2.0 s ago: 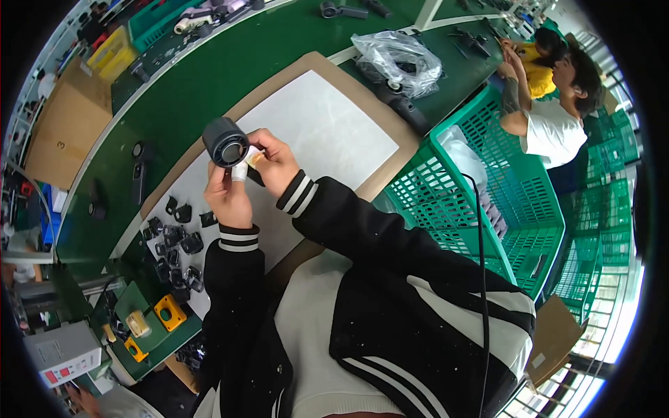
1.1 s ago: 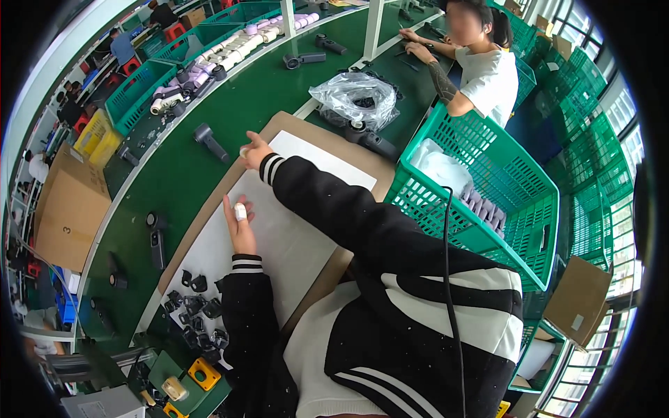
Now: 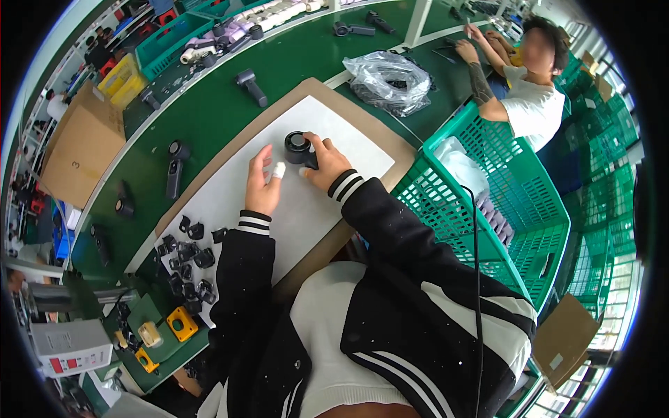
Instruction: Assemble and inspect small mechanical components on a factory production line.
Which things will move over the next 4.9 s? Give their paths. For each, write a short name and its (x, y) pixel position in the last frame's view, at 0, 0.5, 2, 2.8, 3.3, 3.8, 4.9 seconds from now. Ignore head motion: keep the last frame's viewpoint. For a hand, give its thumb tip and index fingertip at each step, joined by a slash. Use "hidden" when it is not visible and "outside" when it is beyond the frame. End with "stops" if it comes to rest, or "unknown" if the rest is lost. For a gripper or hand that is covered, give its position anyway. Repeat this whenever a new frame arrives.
dark gray handheld fan: (303, 154) (281, 199) stops
small black plastic cover: (219, 235) (219, 235) (219, 235) (225, 211) (243, 207) (251, 207) (271, 194)
left hand: (277, 173)/(269, 152) (278, 198)/(264, 171) (261, 228)/(260, 210) (234, 229)/(233, 208) (247, 217)/(238, 197) (254, 217)/(247, 197) (266, 203)/(261, 187)
right hand: (314, 172)/(309, 138) (377, 73)/(374, 69) (408, 75)/(403, 78) (407, 83)/(404, 80) (347, 122)/(341, 113) (294, 191)/(280, 185) (286, 194)/(283, 189)

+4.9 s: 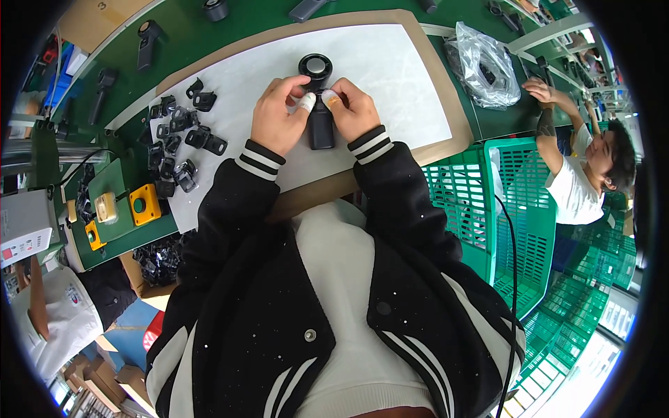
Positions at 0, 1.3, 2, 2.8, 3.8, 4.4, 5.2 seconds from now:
dark gray handheld fan: (318, 102) (328, 78) (319, 70) (302, 42) outside stops
dark gray handheld fan: (215, 8) (215, 8) (215, 8) (215, 8) outside outside (349, 66)
small black plastic cover: (316, 95) (326, 76) (314, 74) hidden hidden hidden hidden
left hand: (305, 101)/(308, 82) (309, 98)/(311, 65) (304, 94)/(301, 65) (272, 58)/(268, 38) (317, 100)/(308, 69) (324, 93)/(310, 63) (325, 84)/(328, 48)
right hand: (331, 103)/(331, 96) (337, 100)/(333, 67) (325, 93)/(319, 60) (294, 66)/(288, 47) (295, 1)/outside outside (380, 90)/(371, 62)

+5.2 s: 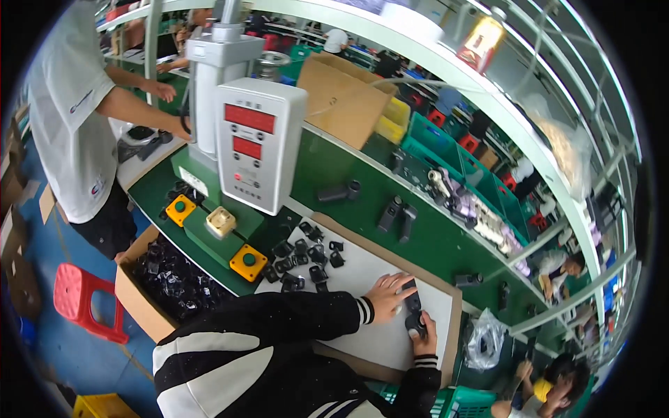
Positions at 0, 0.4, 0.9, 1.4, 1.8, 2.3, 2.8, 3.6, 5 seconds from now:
dark gray handheld fan: (414, 308) (420, 322) (401, 306) stops
small black plastic cover: hidden hidden hidden hidden (317, 266) (310, 253) (346, 260) (377, 304) (408, 303)
left hand: (395, 309)/(415, 292) (402, 320)/(420, 307) (377, 317)/(385, 290) (322, 281)/(328, 259) (304, 269)/(316, 258) (302, 260)/(316, 254) (336, 264)/(350, 250) (366, 306)/(389, 297) (385, 306)/(399, 295)
right hand: (416, 332)/(426, 314) (461, 338)/(466, 324) (466, 353)/(467, 350) (480, 349)/(478, 347) (477, 351)/(478, 347) (433, 322)/(436, 315) (402, 302)/(405, 297) (400, 305)/(405, 300) (409, 315)/(409, 313)

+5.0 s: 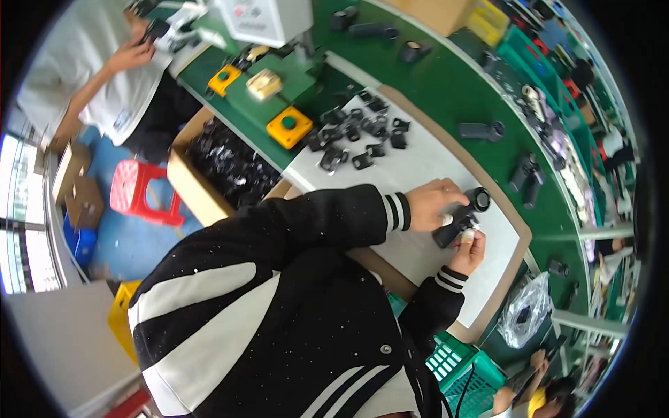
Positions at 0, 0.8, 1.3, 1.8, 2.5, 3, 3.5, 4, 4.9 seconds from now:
dark gray handheld fan: (462, 217) (462, 217) (457, 215) (459, 218) (471, 211) (469, 195) (471, 197) (465, 201) (471, 162)
small black plastic cover: (469, 222) (470, 226) (462, 211) (466, 211) (473, 211) (469, 198) (469, 201) hidden hidden
left hand: (441, 215)/(461, 206) (392, 203)/(405, 205) (452, 205)/(455, 204) (457, 213)/(454, 206) (459, 213)/(475, 200) (456, 206)/(473, 192) (454, 201)/(471, 190) (455, 208)/(465, 199) (463, 176)/(466, 157)
right hand: (467, 237)/(467, 234) (468, 240)/(468, 235) (463, 223)/(461, 227) (462, 226)/(466, 215) (462, 231)/(481, 216) (460, 218)/(480, 205) (460, 221)/(483, 207) (453, 212)/(466, 197) (467, 190)/(459, 179)

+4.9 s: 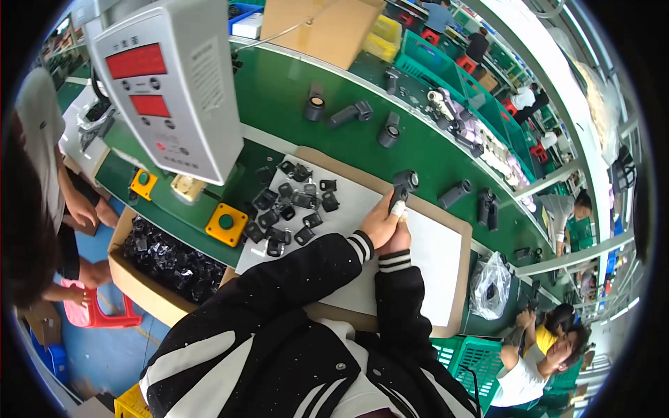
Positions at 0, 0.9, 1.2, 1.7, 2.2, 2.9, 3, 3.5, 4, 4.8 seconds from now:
dark gray handheld fan: (400, 193) (455, 175) stops
dark gray handheld fan: (389, 130) (401, 144) (406, 161) (411, 247) (408, 245) (397, 249) stops
small black plastic cover: hidden hidden hidden hidden hidden hidden hidden hidden (336, 189) (386, 231)
left hand: (400, 214)/(397, 195) (421, 222)/(409, 202) (425, 233)/(414, 209) (413, 264)/(429, 241) (395, 248)/(407, 235) (325, 222)/(324, 202) (320, 219)/(321, 203) (316, 198)/(322, 190) (332, 194)/(340, 185) (376, 235)/(388, 223)
right hand: (404, 220)/(393, 212) (403, 143)/(416, 138) (416, 148)/(425, 150) (436, 263)/(436, 244) (485, 283)/(486, 274) (481, 270)/(478, 258) (481, 266)/(479, 255) (487, 231)/(485, 219) (500, 283)/(501, 272) (400, 260)/(401, 254)

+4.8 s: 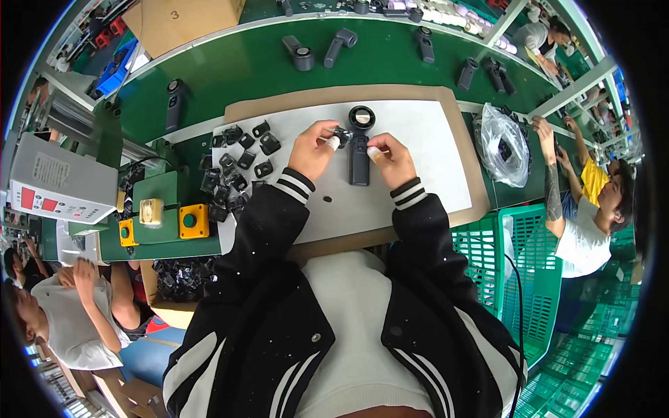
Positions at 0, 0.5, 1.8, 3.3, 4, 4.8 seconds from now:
dark gray handheld fan: (360, 145) (358, 142) (367, 131) (339, 96) (317, 104) (322, 43)
small black plastic cover: (341, 136) (338, 127) (364, 128) (322, 109) hidden hidden
left hand: (333, 145)/(337, 128) (335, 140)/(336, 130) (360, 141)/(356, 130) (327, 116)/(322, 106) (302, 108)/(302, 104) (330, 126)/(330, 113)
right hand: (376, 156)/(372, 150) (367, 144)/(368, 137) (377, 146)/(367, 126) (341, 114)/(328, 94) (328, 128)/(316, 118) (385, 64)/(390, 52)

